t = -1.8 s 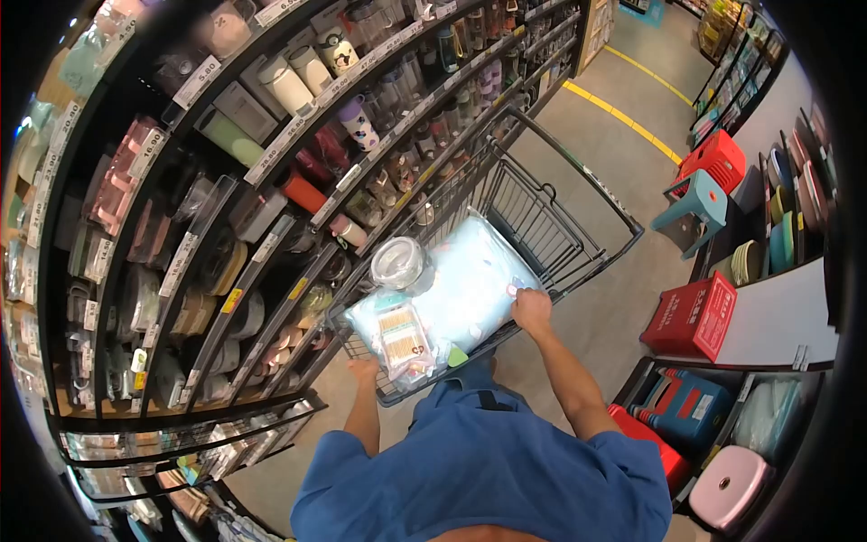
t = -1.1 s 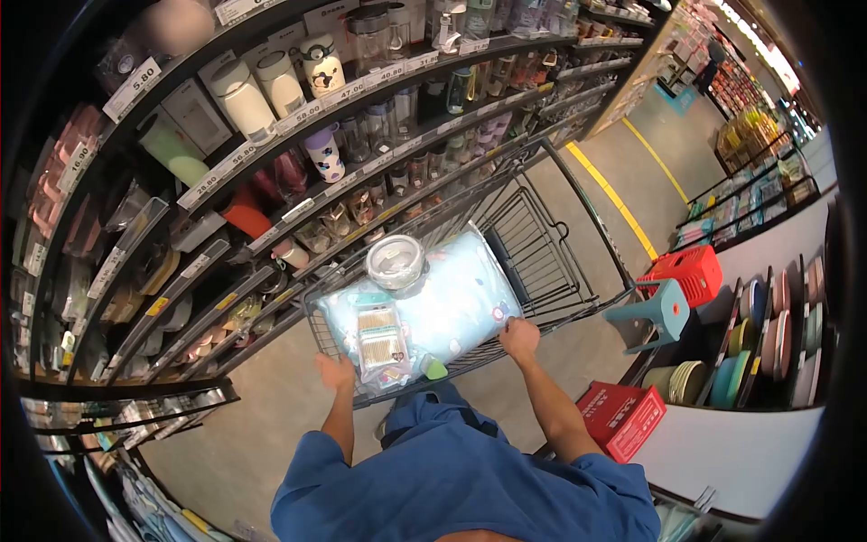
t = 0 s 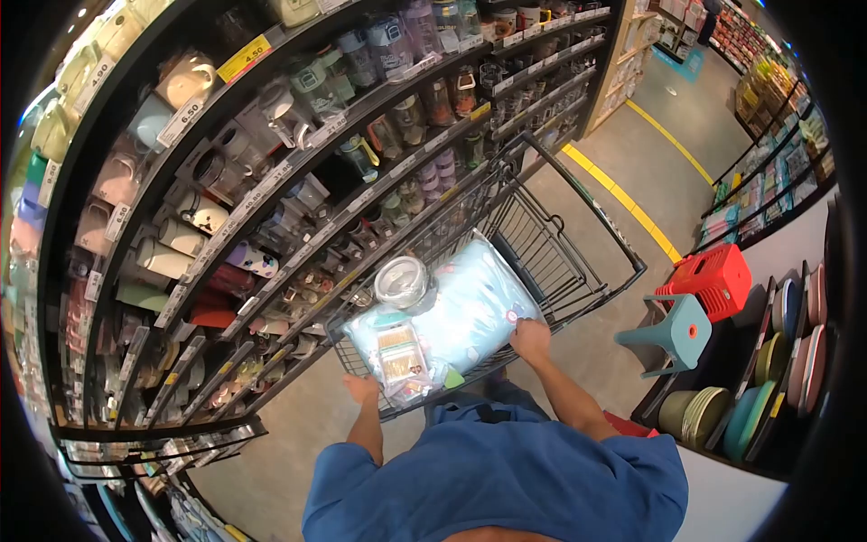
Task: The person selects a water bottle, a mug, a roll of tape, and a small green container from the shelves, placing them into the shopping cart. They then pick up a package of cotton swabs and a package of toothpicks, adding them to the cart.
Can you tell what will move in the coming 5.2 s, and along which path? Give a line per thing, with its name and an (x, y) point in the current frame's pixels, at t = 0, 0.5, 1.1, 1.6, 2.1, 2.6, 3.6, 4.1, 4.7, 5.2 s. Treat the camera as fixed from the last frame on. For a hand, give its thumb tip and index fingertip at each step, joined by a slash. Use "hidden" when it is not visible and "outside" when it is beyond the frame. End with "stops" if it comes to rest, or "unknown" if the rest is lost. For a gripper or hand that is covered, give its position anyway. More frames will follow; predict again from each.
black wire shopping cart: (485, 282) (504, 253) (522, 224) (535, 212) (532, 202) stops
pale green mug: hidden hidden hidden hidden hidden (281, 33) (283, 17) (353, 36) (515, 214) (517, 213)
left hand: (367, 375)/(351, 376) (407, 352)/(391, 354) (436, 314)/(421, 316) (456, 305)/(432, 306) (460, 292)/(440, 292) (463, 288)/(447, 285) outside/(256, 11) (389, 16)/outside (521, 227)/(496, 213) (446, 235)/(423, 226)
right hand: (519, 332)/(524, 329) (554, 291)/(559, 288) (579, 251)/(583, 250) (587, 233)/(590, 233) (587, 222)/(591, 223) (589, 219)/(592, 220) outside outside (533, 218)/(528, 205) (546, 177)/(532, 167)

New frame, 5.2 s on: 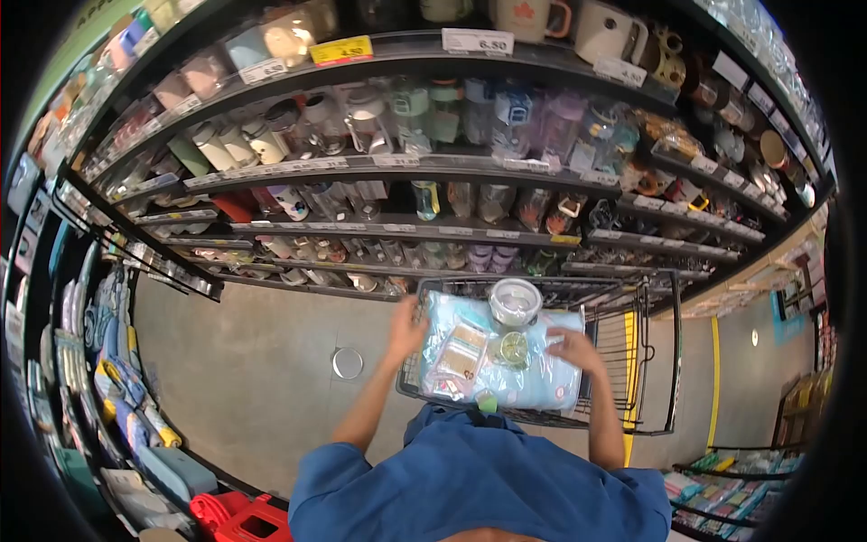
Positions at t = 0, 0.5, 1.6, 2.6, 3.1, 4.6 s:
clear bottle with white lid: (367, 118) (367, 118) (358, 125) (494, 376) stops
left hand: (427, 319)/(416, 297) (382, 133)/(361, 110) (360, 145)/(342, 117) (496, 382)/(496, 379) (449, 359)/(446, 348) (425, 204)/(412, 199)
right hand: (548, 352)/(549, 332) (438, 146)/(450, 119) (360, 153)/(372, 108) (507, 395)/(519, 370) (526, 366)/(523, 344) (437, 214)/(444, 203)

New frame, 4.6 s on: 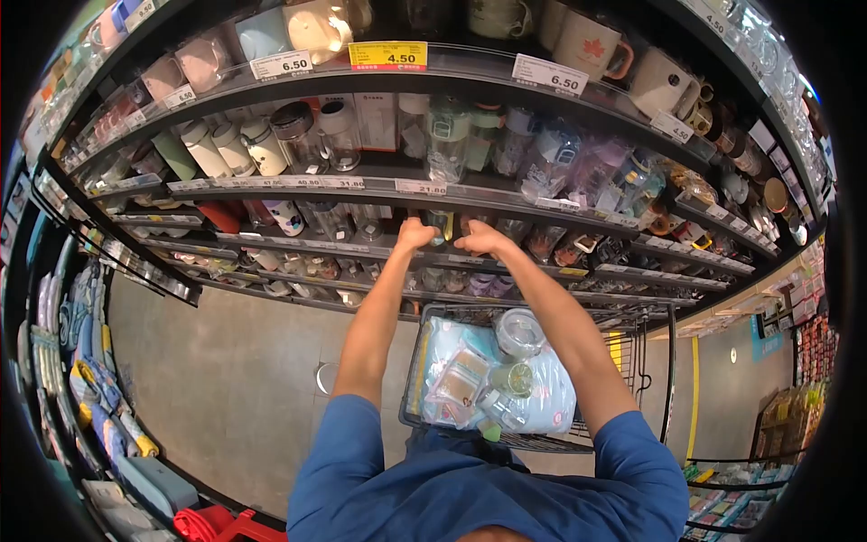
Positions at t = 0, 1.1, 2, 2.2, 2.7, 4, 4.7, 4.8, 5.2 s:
black wire shopping cart: (531, 377) (531, 377) (531, 377) (531, 377) (542, 377) (558, 387) (578, 385) (583, 383) (591, 376)
blue bottle with yellow strap: (439, 226) (538, 396) (540, 408) (612, 414) stops
left hand: (439, 230)/(423, 223) (543, 410)/(544, 375) (508, 418)/(507, 411) (469, 400)/(463, 385) (422, 375)/(412, 355) (430, 400)/(414, 381) (473, 408)/(460, 391) (480, 406)/(467, 390) (501, 401)/(489, 386)
right hand: (454, 244)/(459, 231) (555, 411)/(565, 380) (543, 414)/(554, 401) (565, 415)/(574, 408) (583, 433)/(591, 430) (596, 450)/(602, 447) (625, 441)/(626, 439) (630, 438)/(631, 436) (641, 425)/(642, 425)

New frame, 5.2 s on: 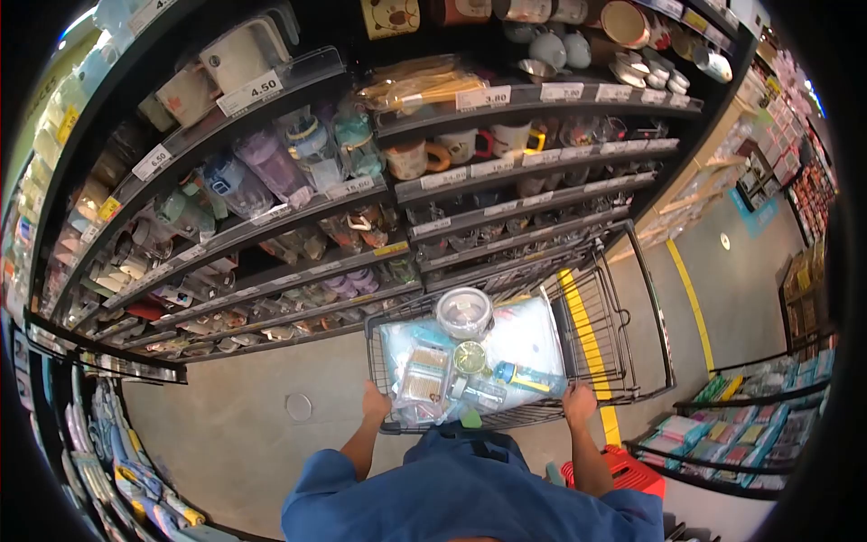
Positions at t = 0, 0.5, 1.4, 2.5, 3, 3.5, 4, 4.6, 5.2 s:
black wire shopping cart: (512, 339) (522, 331) (533, 330) stops
wrapped wooden spoon: hidden hidden hidden (502, 237) (525, 344) (539, 351) stops
small steel tea strainer: (536, 68) (536, 68) (536, 68) (536, 68) (536, 68) (536, 68) (532, 69) (586, 200) (538, 333)
left hand: (385, 396)/(370, 383) (398, 389)/(379, 380) (418, 216)/(411, 203) (508, 252)/(505, 253) (528, 336)/(526, 328) (528, 226)/(525, 215) (504, 66)/(500, 45) (569, 202)/(578, 182) (526, 339)/(528, 328)
right hand: (570, 389)/(574, 387) (579, 381)/(582, 379) (532, 167)/(533, 149) (525, 246)/(529, 242) (541, 346)/(540, 330) (642, 202)/(641, 187) (576, 78)/(572, 68) (614, 208)/(609, 198) (557, 350)/(556, 339)

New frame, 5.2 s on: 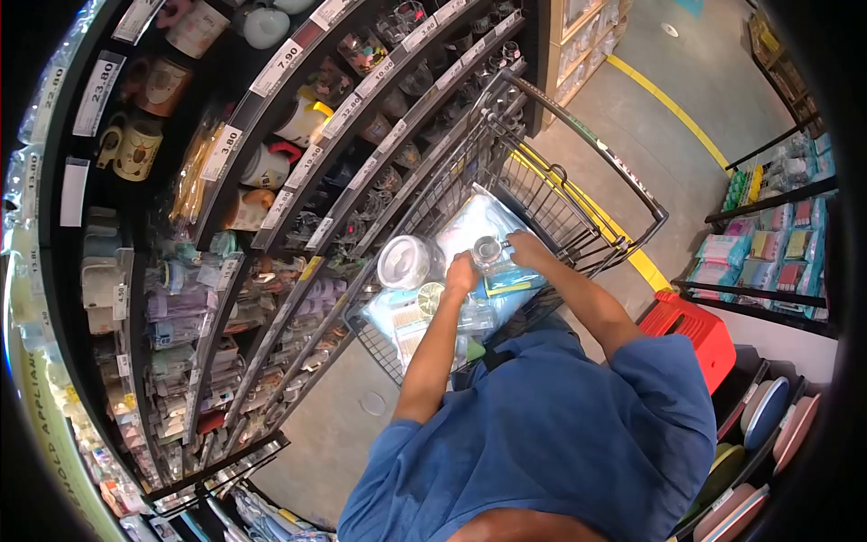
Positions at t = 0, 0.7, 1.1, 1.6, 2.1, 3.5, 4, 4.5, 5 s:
black wire shopping cart: (499, 237) (484, 246) stops
left hand: (473, 269)/(471, 255) (450, 354)/(447, 347) (420, 369)/(404, 366) (417, 366)/(397, 363) (417, 368)/(396, 365) (416, 366)/(402, 368) stops
right hand: (516, 258)/(511, 246) (543, 280)/(545, 274) stops

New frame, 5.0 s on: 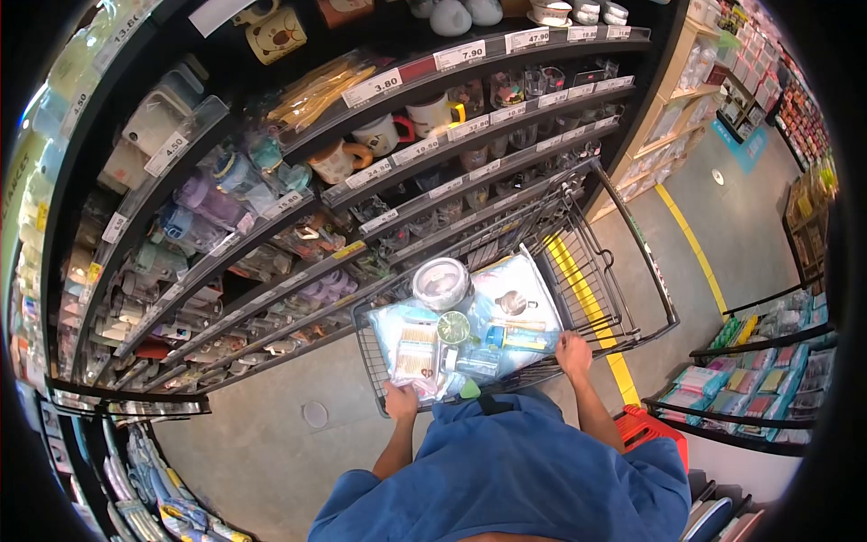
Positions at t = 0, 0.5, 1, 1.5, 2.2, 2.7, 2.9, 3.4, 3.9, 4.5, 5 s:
black wire shopping cart: (512, 298) (511, 299) (511, 299) (511, 298) (514, 292) (515, 285) stops
left hand: (406, 387)/(393, 385) (407, 386)/(393, 384) (406, 388)/(394, 385) (407, 386)/(393, 384) (410, 380)/(397, 380) (413, 374)/(399, 374) stops

